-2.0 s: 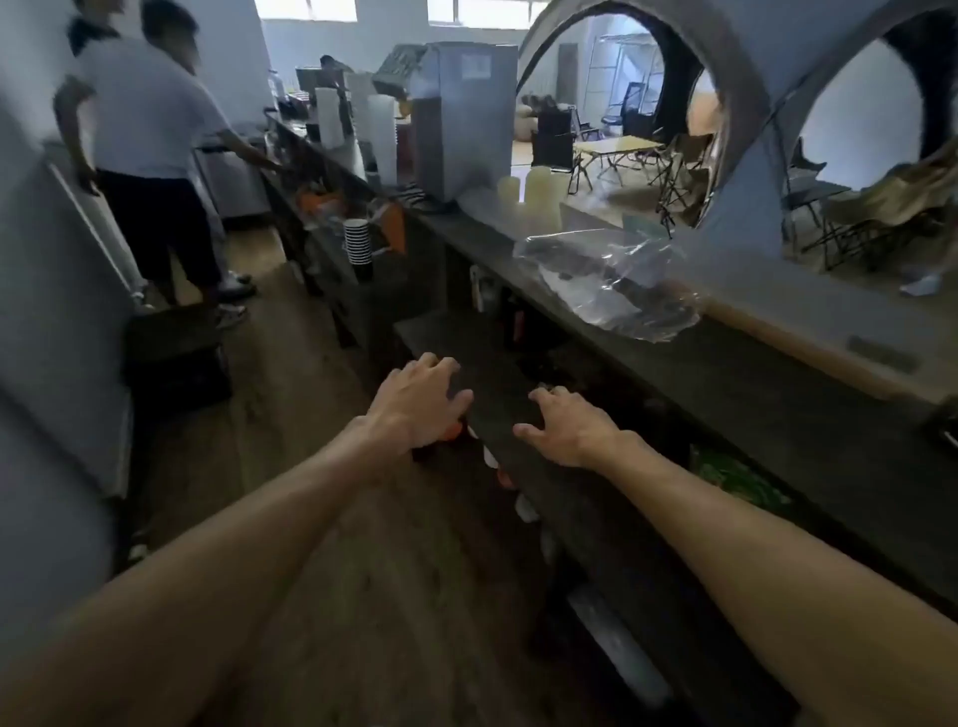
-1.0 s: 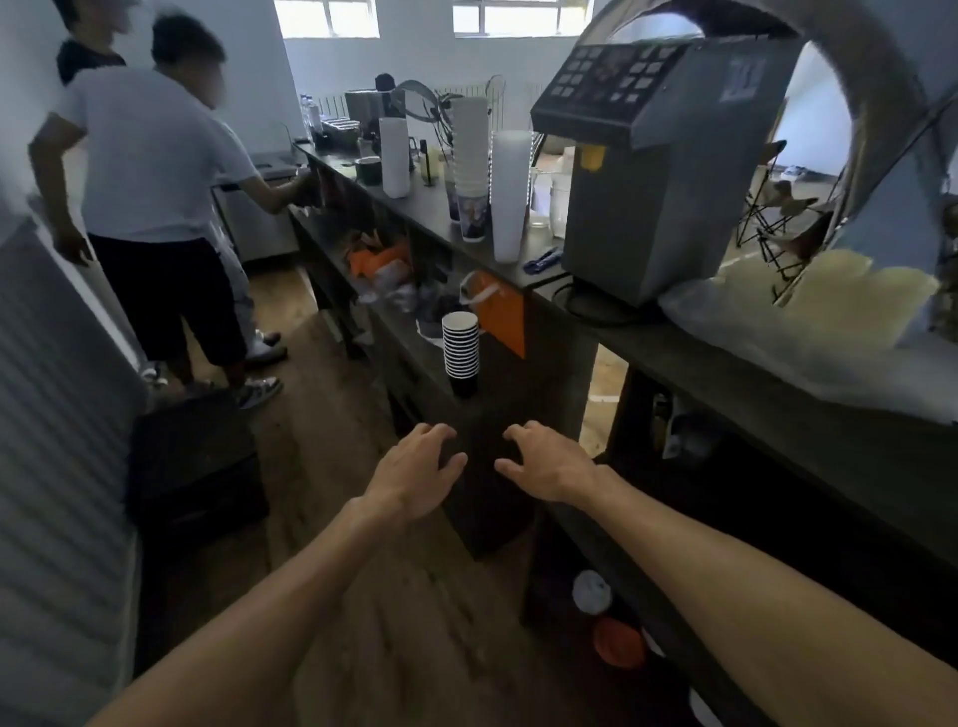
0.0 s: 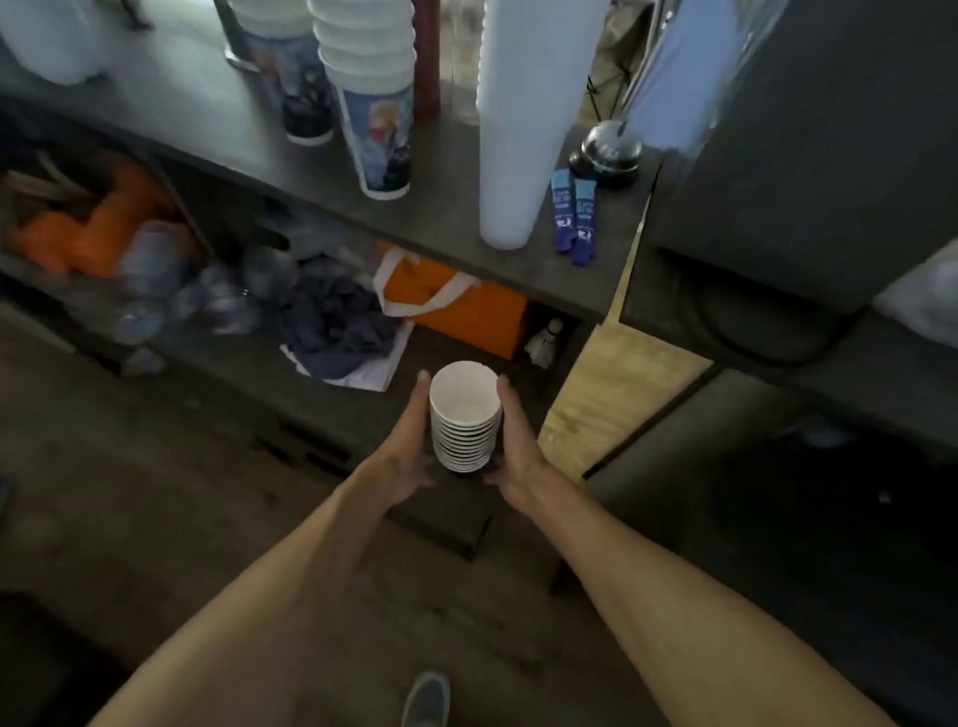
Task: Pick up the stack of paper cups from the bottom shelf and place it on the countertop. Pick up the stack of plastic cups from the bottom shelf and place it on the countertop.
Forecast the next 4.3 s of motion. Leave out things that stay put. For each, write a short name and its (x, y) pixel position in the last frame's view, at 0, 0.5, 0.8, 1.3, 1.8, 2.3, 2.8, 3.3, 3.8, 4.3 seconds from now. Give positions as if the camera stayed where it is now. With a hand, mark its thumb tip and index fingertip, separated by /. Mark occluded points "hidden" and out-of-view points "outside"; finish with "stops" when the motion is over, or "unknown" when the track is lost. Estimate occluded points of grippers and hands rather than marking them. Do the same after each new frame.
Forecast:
stack of black paper cups with white rims: (464, 420) (560, 453) (859, 573) outside hidden outside outside outside outside outside
left hand: (432, 367)/(457, 401) (529, 407)/(538, 429) (828, 626)/(824, 546) outside unknown
right hand: (497, 384)/(476, 401) (620, 418)/(583, 434) outside/(893, 558) unknown

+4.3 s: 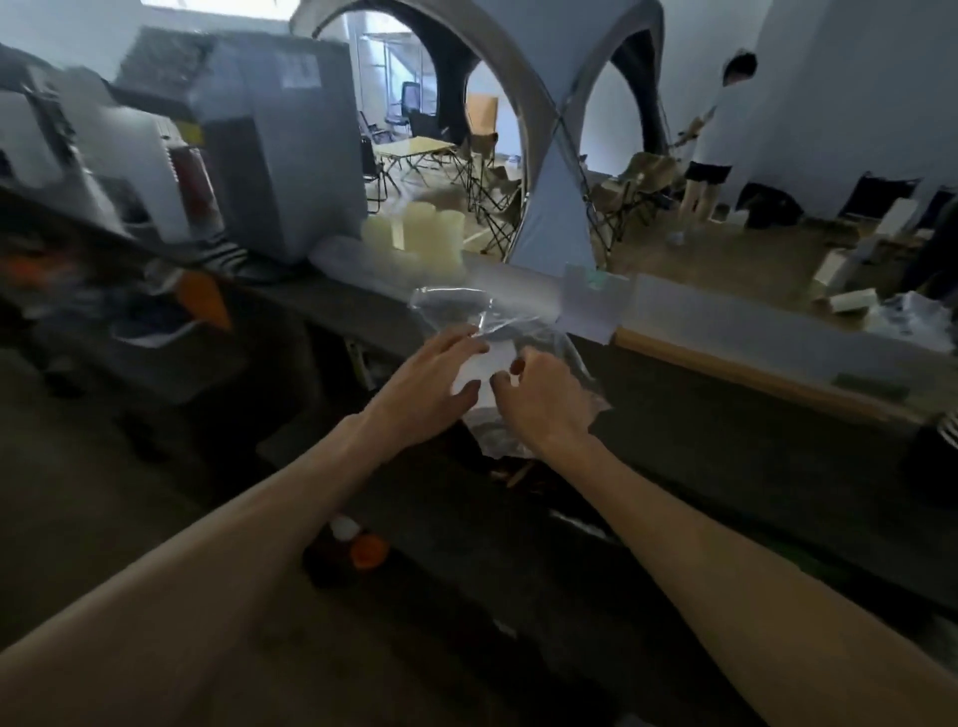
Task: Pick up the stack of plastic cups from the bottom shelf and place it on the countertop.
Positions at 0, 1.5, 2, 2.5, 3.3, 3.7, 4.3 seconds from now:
stack of translucent plastic cups: (150, 172) (150, 172) (146, 163) (133, 170) (177, 347) (542, 504) outside
left hand: (476, 387)/(482, 351) (137, 204)/(122, 169) (149, 188)/(153, 160) (131, 201)/(154, 173) (157, 434)/(238, 332) (503, 607)/(590, 469) outside
right hand: (497, 368)/(509, 374) (130, 192)/(157, 179) (130, 185)/(150, 161) (112, 191)/(162, 177) (188, 380)/(264, 359) (495, 514)/(642, 527) outside

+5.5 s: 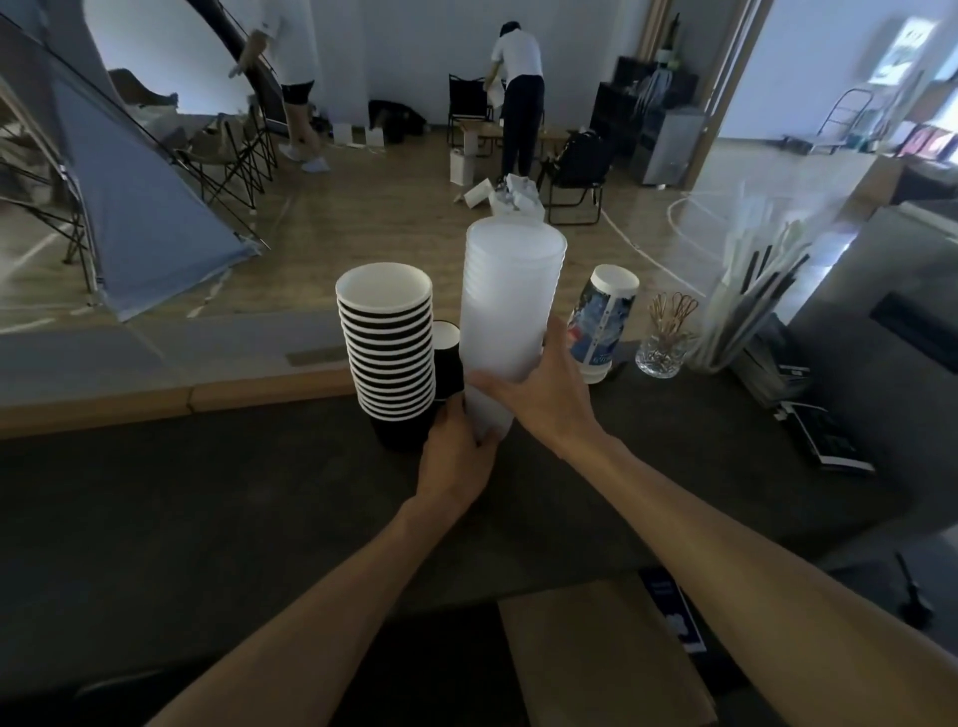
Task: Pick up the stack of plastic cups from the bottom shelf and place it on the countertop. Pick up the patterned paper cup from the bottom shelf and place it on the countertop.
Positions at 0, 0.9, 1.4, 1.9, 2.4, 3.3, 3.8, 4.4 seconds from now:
left hand: (497, 429)/(471, 394) outside unknown
right hand: (465, 375)/(537, 304) outside unknown

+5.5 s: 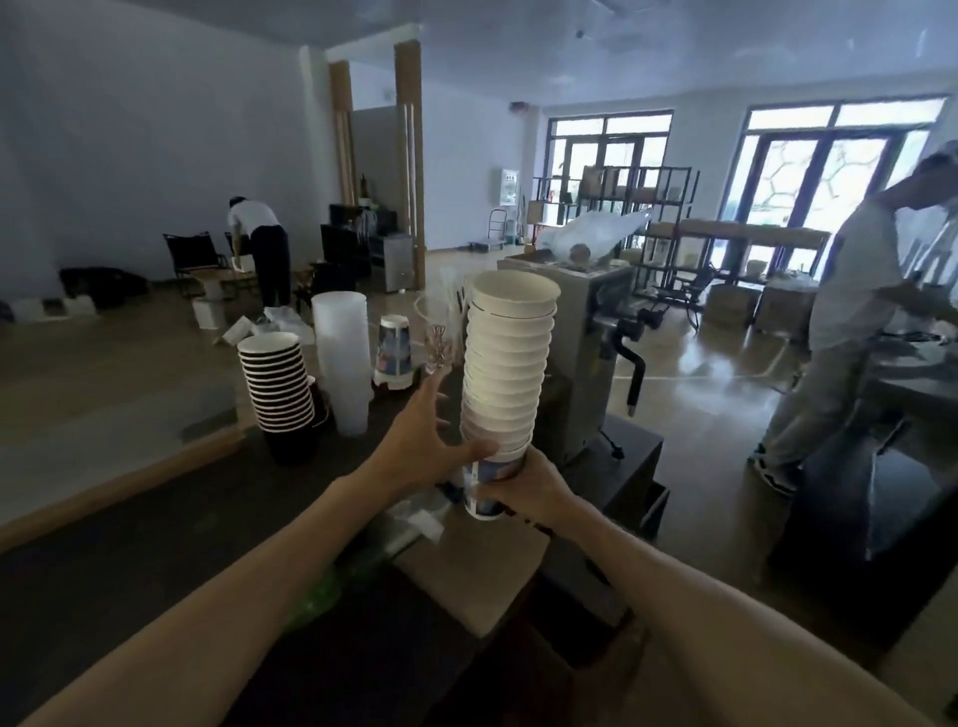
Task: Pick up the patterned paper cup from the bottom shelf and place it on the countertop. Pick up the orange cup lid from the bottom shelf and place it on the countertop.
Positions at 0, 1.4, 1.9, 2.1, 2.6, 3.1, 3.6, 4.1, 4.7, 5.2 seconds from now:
stack of blue patterned paper cups: (503, 390) (379, 342) (383, 350) stops
left hand: (502, 446)/(451, 365) (416, 380)/(387, 374) (396, 423)/(382, 417) (371, 454)/(361, 451) outside unknown
right hand: (474, 496)/(487, 460) (406, 405)/(394, 380) (420, 412)/(423, 410) (397, 448)/(396, 443) outside outside unknown

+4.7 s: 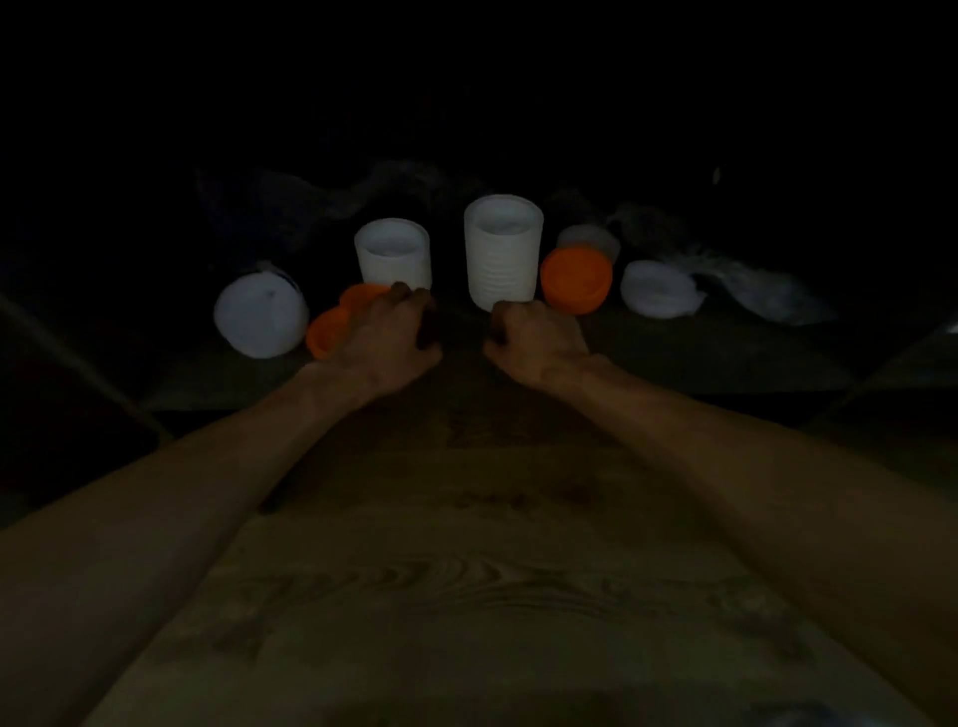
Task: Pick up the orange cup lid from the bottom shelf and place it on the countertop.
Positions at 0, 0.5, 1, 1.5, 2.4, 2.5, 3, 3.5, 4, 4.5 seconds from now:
orange cup lid: (361, 297) (406, 332) (412, 322) (472, 330) (335, 333) (344, 333) (920, 259) hidden hidden hidden
small stack of orange cup lids: (576, 279) (565, 272) (562, 291) (528, 324) (327, 295) (338, 297) (938, 205) hidden hidden hidden
orange cup lid: (328, 333) (328, 333) (328, 333) (328, 333) (341, 351) (349, 352) (800, 342) hidden hidden outside
left hand: (439, 345)/(427, 307) (417, 353)/(392, 306) (423, 358)/(394, 320) (500, 363)/(466, 276) (342, 359)/(314, 321) (354, 361)/(326, 319) (932, 322)/(785, 244) unknown
right hand: (483, 341)/(497, 328) (535, 312)/(581, 240) (535, 326)/(575, 257) (505, 321)/(534, 286) (333, 295)/(358, 281) (342, 301)/(366, 281) (891, 258)/(899, 226) unknown

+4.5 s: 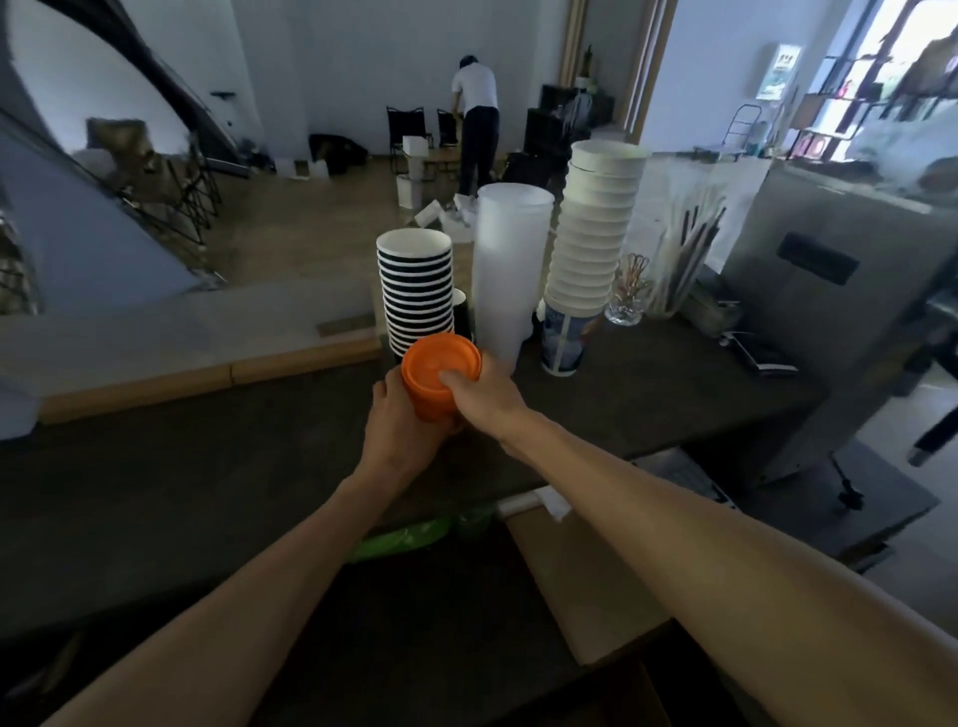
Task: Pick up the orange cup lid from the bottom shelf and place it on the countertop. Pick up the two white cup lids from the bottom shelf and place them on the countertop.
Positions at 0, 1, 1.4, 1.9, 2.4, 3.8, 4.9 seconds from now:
left hand: (464, 420)/(411, 363) (129, 641)/(136, 615) outside outside outside outside outside
right hand: (442, 367)/(466, 347) (111, 631)/(128, 565) outside outside outside outside outside

